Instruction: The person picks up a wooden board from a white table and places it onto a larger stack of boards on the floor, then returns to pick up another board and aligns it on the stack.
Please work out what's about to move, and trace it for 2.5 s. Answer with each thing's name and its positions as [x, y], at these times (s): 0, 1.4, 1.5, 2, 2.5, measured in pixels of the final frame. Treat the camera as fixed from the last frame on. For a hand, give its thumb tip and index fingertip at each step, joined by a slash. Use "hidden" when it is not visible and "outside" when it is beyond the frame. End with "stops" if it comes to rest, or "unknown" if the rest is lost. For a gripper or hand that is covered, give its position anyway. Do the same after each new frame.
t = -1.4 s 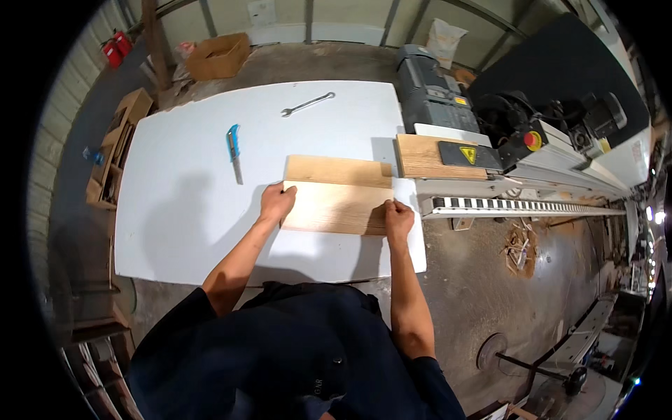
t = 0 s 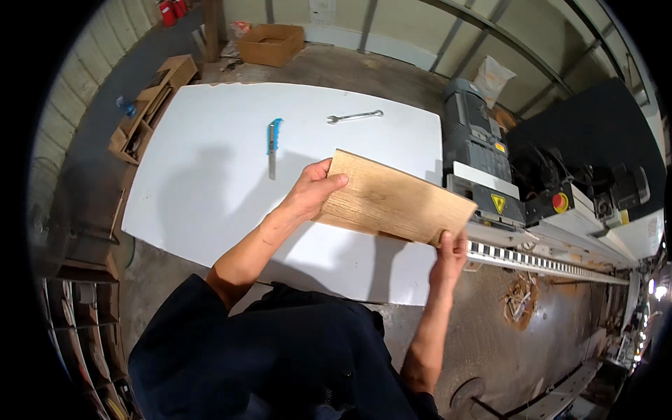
light wooden board: [397, 201] [344, 185] [344, 184] [372, 190] [378, 207]
left hand: [348, 178]/[356, 168] [251, 179]/[256, 148] [251, 176]/[255, 147] [288, 161]/[293, 148] [310, 160]/[315, 164]
right hand: [446, 234]/[454, 223] [444, 207]/[439, 198] [440, 207]/[437, 196] [452, 214]/[448, 207] [457, 227]/[451, 224]

